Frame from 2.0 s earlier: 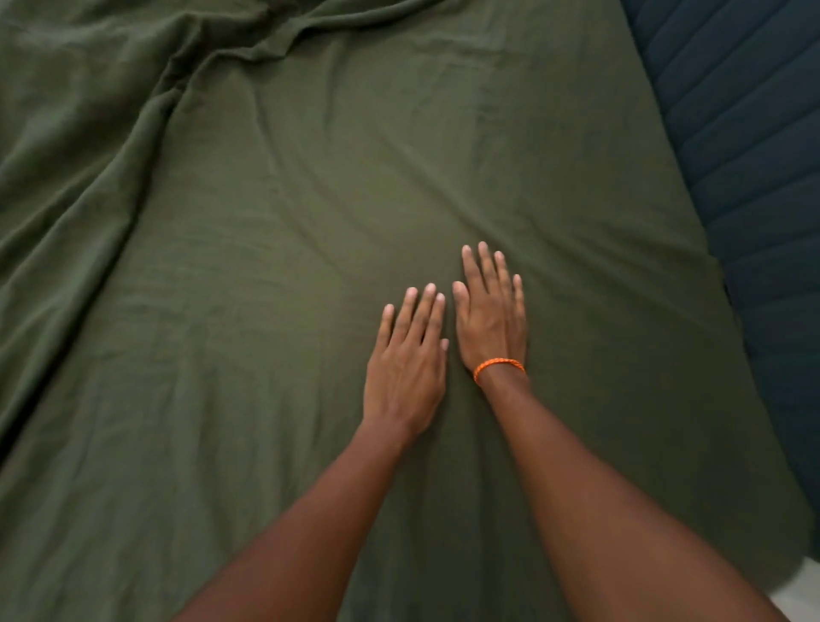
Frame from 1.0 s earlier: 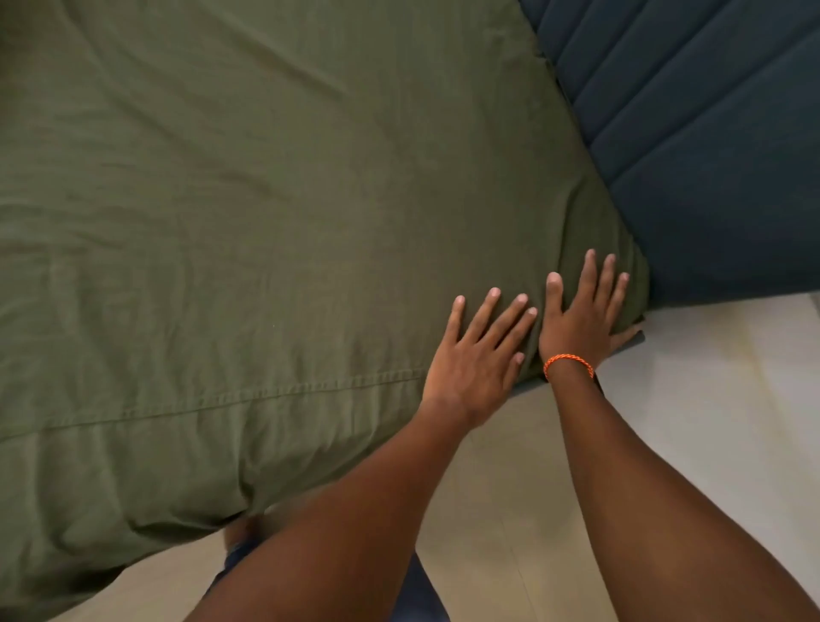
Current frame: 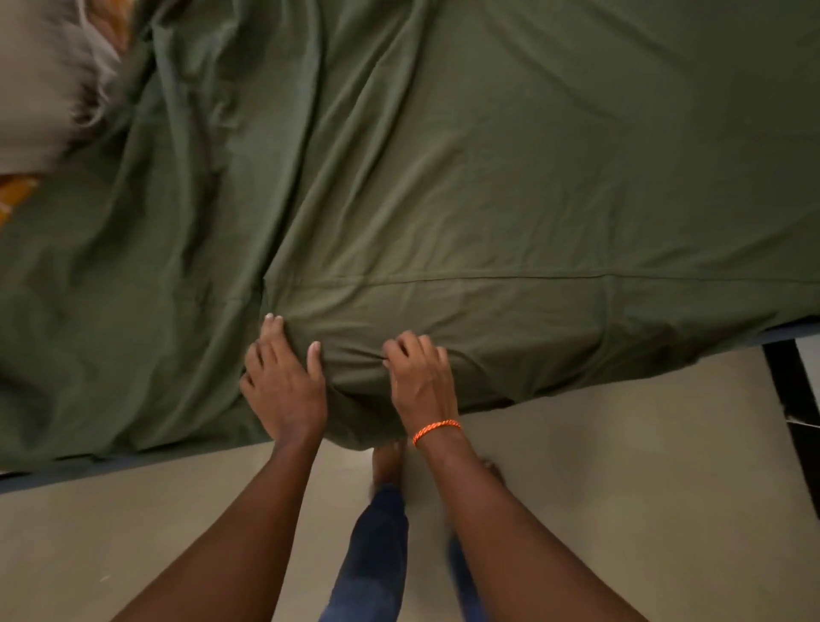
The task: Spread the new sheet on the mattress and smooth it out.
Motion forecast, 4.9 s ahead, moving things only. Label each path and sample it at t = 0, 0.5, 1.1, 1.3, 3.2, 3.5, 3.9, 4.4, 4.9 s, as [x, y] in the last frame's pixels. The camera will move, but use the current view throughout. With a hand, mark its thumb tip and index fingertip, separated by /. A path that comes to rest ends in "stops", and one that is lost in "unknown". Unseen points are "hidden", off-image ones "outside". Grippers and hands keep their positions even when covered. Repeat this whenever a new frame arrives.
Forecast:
olive green bed sheet: [410, 192] [395, 230] [419, 237] [410, 237] [503, 230] [486, 238] [464, 229] [329, 217] [279, 220]
left hand: [312, 345]/[274, 328] [291, 412]/[293, 430] [278, 406]/[265, 409] [283, 381]/[273, 398] [403, 369]/[414, 348] [394, 371]/[408, 350] [405, 391]/[413, 375] [222, 349]/[235, 342] [140, 331]/[135, 339]
right hand: [391, 361]/[388, 355] [406, 410]/[397, 415] [365, 414]/[363, 425] [402, 352]/[411, 379] [539, 340]/[509, 322] [511, 360]/[508, 332] [515, 376]/[511, 366] [277, 343]/[263, 340] [201, 360]/[202, 360]

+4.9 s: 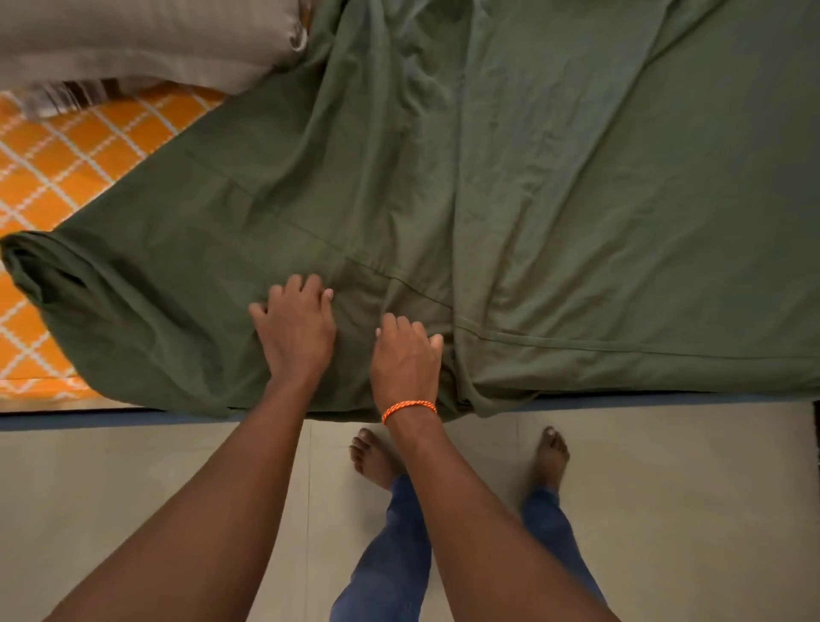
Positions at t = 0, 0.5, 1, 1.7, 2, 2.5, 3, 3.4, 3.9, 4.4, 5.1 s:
olive green bed sheet: [500, 205] [468, 199] [444, 255] [338, 259] [237, 258] [198, 289] [175, 309] [127, 284] [51, 294] [93, 290] [20, 313]
left hand: [324, 292]/[315, 299] [273, 303]/[270, 307] [181, 351]/[153, 335] [107, 271]/[74, 298] outside/[4, 328] outside outside outside outside outside outside
right hand: [384, 334]/[384, 334] [303, 370]/[307, 389] [244, 398]/[254, 405] [165, 354]/[158, 386] [141, 336]/[138, 352] [60, 361]/[105, 330] [19, 363]/[27, 363] outside outside outside outside

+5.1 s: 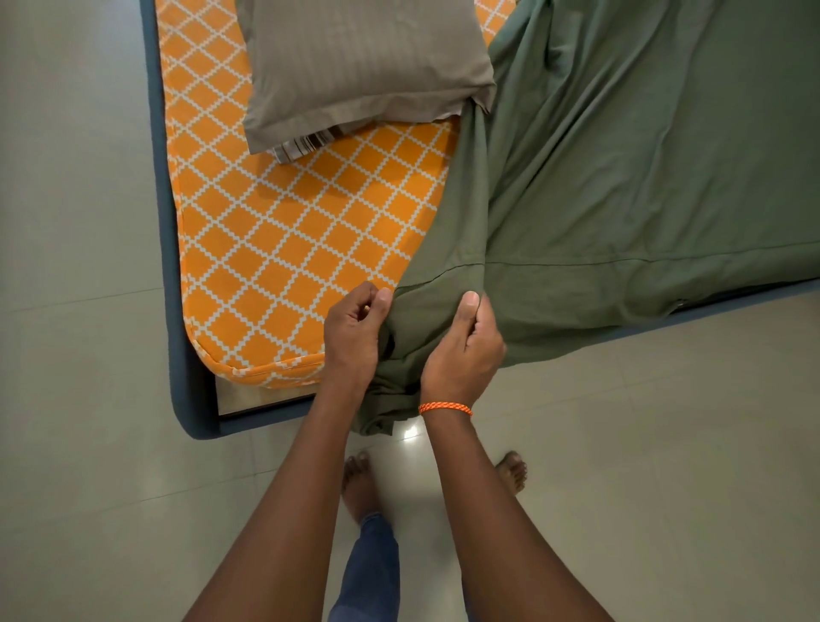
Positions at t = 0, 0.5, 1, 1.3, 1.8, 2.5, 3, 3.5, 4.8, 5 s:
olive green bed sheet: [621, 180] [691, 112] [619, 188] [618, 195] [713, 138] [700, 143] [621, 200] [595, 198] [570, 219] [566, 215]
left hand: [386, 285]/[370, 318] [338, 192]/[344, 238] [403, 355]/[429, 366] [333, 299]/[360, 307] [187, 157]/[226, 191] [341, 329]/[330, 287] [511, 295]/[517, 293] [504, 286]/[490, 287] [540, 328]/[541, 331] [536, 317]/[546, 307]
right hand: [481, 295]/[453, 311] [490, 208]/[456, 244] [483, 343]/[470, 333] [414, 335]/[410, 351] [455, 374]/[460, 390] [420, 385]/[408, 396] [555, 326]/[542, 325] [624, 292]/[620, 308] [649, 297]/[621, 295] [642, 299]/[605, 297]

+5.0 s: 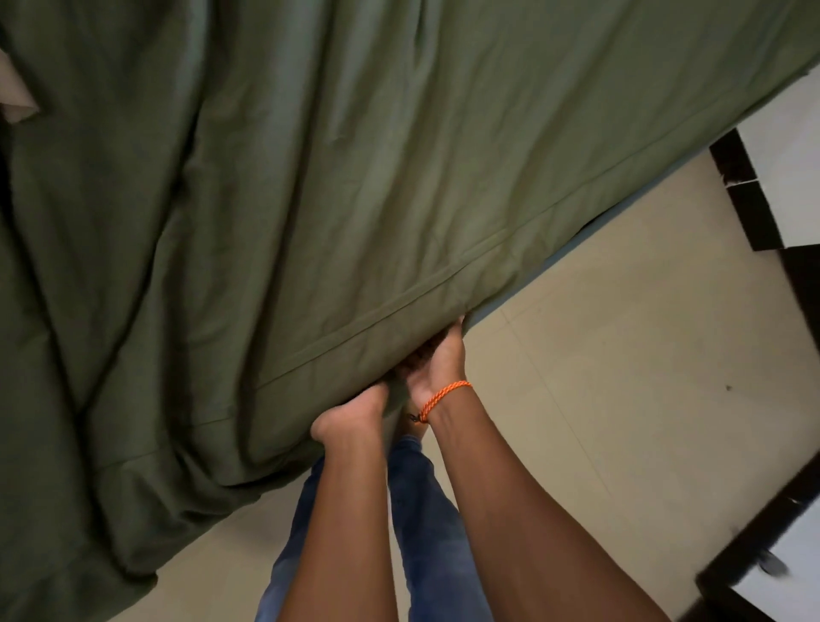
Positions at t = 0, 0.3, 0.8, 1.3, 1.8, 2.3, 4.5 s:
olive green bed sheet: [320, 218] [307, 218] [283, 219] [224, 280] [119, 328] [84, 353] [217, 296]

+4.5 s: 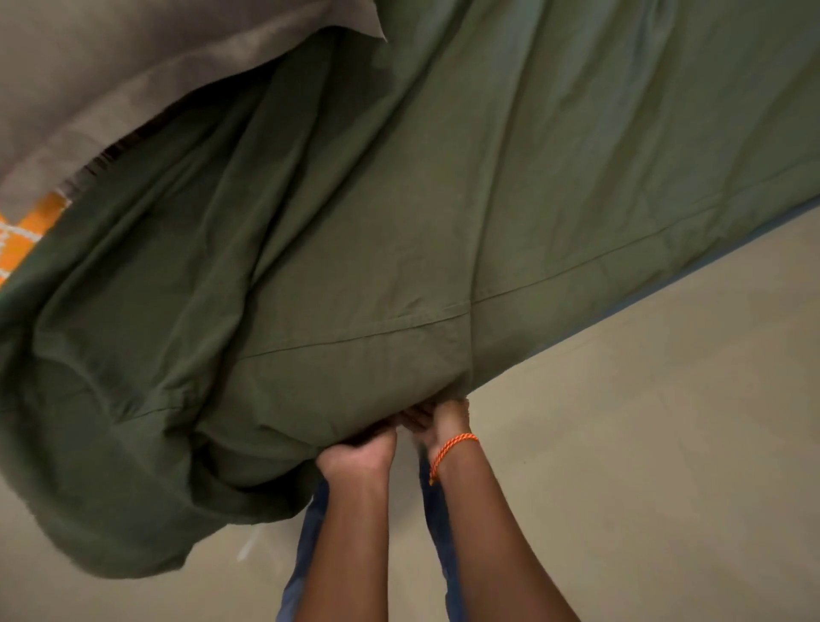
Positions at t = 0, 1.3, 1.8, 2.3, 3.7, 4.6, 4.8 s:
olive green bed sheet: [423, 231] [284, 274] [131, 350] [77, 373] [170, 302] [121, 303] [97, 317]
orange patterned mattress: [23, 237] outside stops
left hand: [333, 414]/[352, 391] [13, 462]/[41, 471] outside outside [69, 494]/[100, 469] [21, 481]/[25, 483] [14, 498]/[29, 489]
right hand: [437, 389]/[430, 380] [156, 448]/[147, 460] outside outside [17, 480]/[61, 451] outside [11, 450]/[16, 461]

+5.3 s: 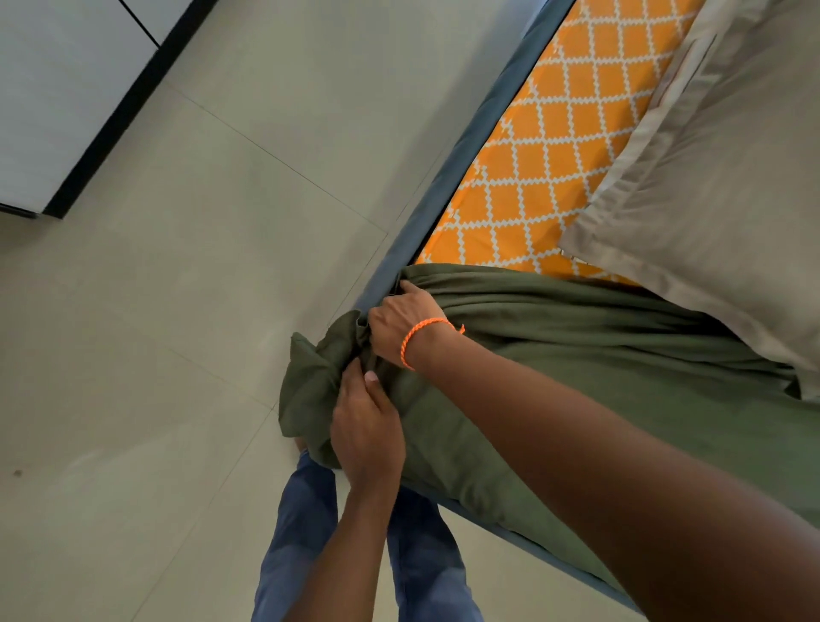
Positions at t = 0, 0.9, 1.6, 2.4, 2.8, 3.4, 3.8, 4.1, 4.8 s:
olive green bed sheet: [628, 391] [610, 413] [582, 441] [618, 448] [607, 435] [657, 474] [650, 474] [652, 481] [660, 498]
orange patterned mattress: [538, 167] [538, 167] [538, 167] [501, 221] [514, 217] [548, 215] [548, 214] [555, 224] [551, 254]
left hand: [366, 373]/[360, 358] [360, 372]/[359, 371] [335, 411]/[337, 415] [336, 387]/[355, 373] [351, 399]/[364, 385] [391, 390]/[351, 381] [410, 384]/[386, 358] [400, 396]/[377, 371] [395, 468]/[357, 462]
right hand: [374, 321]/[390, 337] [354, 366]/[364, 371] [358, 370]/[359, 380] [443, 492]/[428, 473] [433, 441]/[423, 423] [511, 480]/[478, 488] [510, 484]/[498, 470] [512, 497]/[500, 491] [506, 526]/[492, 529]

